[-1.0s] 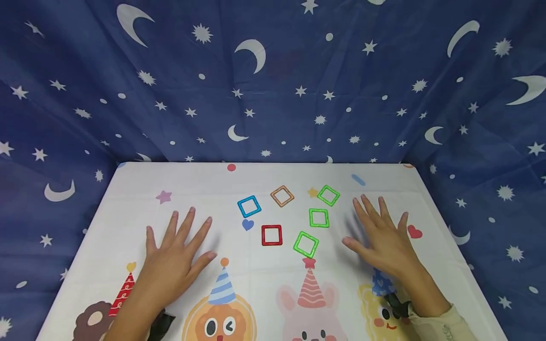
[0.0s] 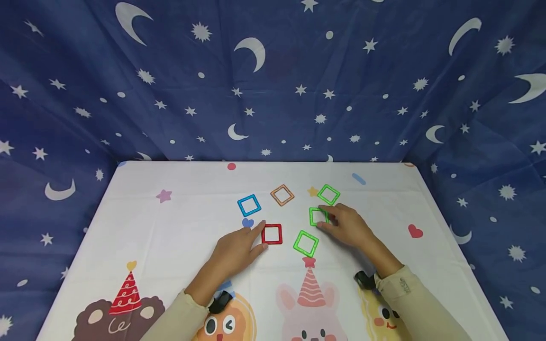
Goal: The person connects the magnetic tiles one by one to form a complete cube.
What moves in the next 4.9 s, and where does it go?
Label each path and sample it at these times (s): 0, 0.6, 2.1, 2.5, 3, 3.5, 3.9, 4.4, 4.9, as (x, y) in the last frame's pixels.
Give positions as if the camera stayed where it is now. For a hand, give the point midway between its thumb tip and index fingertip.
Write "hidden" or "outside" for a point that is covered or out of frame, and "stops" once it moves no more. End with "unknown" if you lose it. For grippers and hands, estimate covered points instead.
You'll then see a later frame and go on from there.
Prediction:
green square magnetic tile: (319, 217) (323, 215) (310, 224) (313, 221) (322, 214) (316, 224) (312, 225) (303, 225) (290, 225)
green square magnetic tile: (305, 243) (305, 243) (301, 230) (301, 225) (311, 212) (257, 276) stops
right hand: (318, 217) (324, 223) (317, 229) (318, 226) (325, 224) (323, 230) (318, 231) (309, 230) (295, 231)

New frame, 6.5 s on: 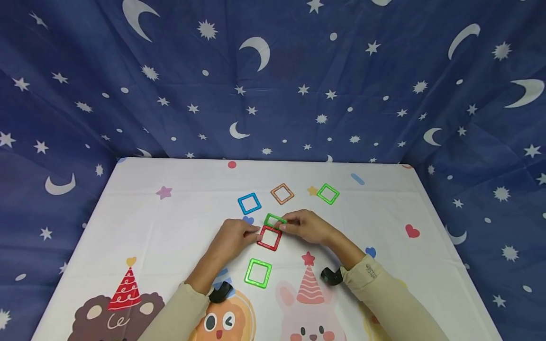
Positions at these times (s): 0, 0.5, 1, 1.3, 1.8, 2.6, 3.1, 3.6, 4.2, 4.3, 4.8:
green square magnetic tile: (275, 224) (271, 224) (268, 225) (267, 225) (266, 225) (265, 224) stops
green square magnetic tile: (258, 273) (258, 273) (258, 273) (258, 273) (258, 273) (258, 273) (258, 273) (258, 273) (261, 273) (261, 270) (282, 230)
right hand: (276, 228) (272, 225) (275, 228) (279, 241) (279, 236) (280, 238) (283, 231) (271, 257) (269, 266) (272, 265) (290, 233)

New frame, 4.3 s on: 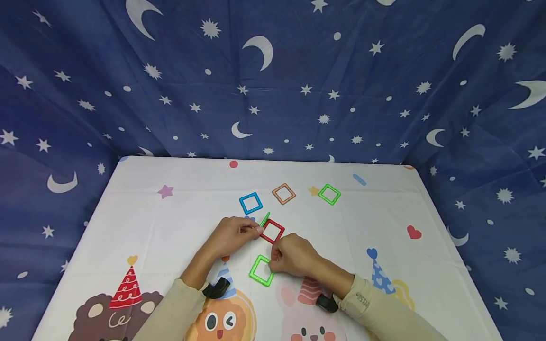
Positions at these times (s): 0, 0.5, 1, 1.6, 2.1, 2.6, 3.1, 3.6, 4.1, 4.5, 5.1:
green square magnetic tile: (264, 221) (264, 221) (265, 220) (265, 221) (264, 219) (265, 219) (265, 219) (261, 221) (259, 224) (257, 228) (256, 234)
green square magnetic tile: (262, 270) (284, 230) (290, 215) (279, 217) (278, 217) (277, 217) (278, 218) (274, 218) (271, 217) (270, 219) (266, 222)
left hand: (262, 232) (262, 232) (262, 232) (261, 232) (262, 230) (262, 231) (262, 231) (258, 232) (258, 232) (261, 217) (257, 221)
right hand: (273, 265) (292, 233) (295, 218) (282, 218) (279, 217) (278, 220) (281, 216) (278, 217) stops

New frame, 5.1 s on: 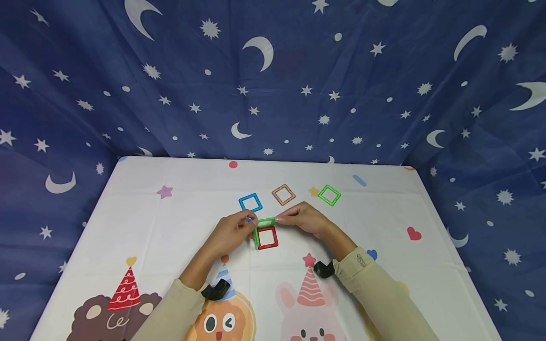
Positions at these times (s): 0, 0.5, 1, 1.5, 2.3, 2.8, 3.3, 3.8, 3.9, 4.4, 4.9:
blue square magnetic tile: (250, 204) (250, 204) (250, 203) (251, 205) (266, 194) (287, 211) (284, 224) (279, 229) stops
right hand: (275, 221) (274, 204) (250, 196) (253, 198) (275, 191) (292, 213) (288, 229) (283, 236) (282, 237) (277, 239) (277, 237)

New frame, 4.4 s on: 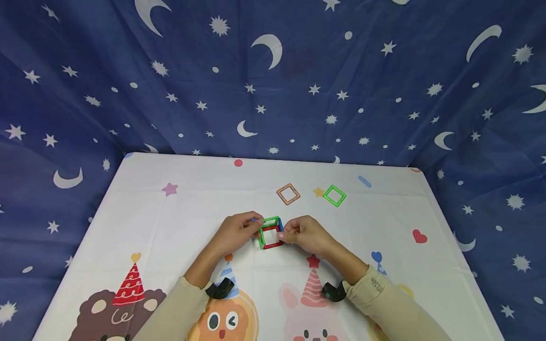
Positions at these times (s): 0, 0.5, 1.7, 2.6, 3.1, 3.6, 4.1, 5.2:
green square magnetic tile: (261, 236) (261, 236) (260, 237) (272, 241) stops
blue square magnetic tile: (281, 227) (282, 228) (281, 227) (276, 218) stops
orange square magnetic tile: (288, 194) (288, 194) (288, 194) (288, 194) (288, 194) (287, 194) (287, 197) (295, 207)
right hand: (282, 239) (282, 237) (281, 235) (278, 217) (276, 213) (289, 194) (293, 195) (300, 208)

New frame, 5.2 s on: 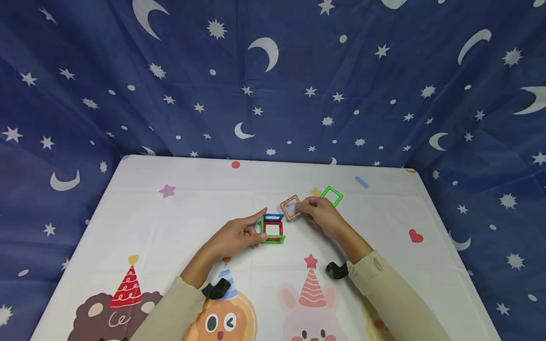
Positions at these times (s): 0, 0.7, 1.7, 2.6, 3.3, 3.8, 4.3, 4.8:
orange square magnetic tile: (292, 207) (289, 225) (284, 226) stops
right hand: (298, 209) (292, 229) (283, 232) (282, 231) (281, 231) (284, 231) (286, 228) (323, 193)

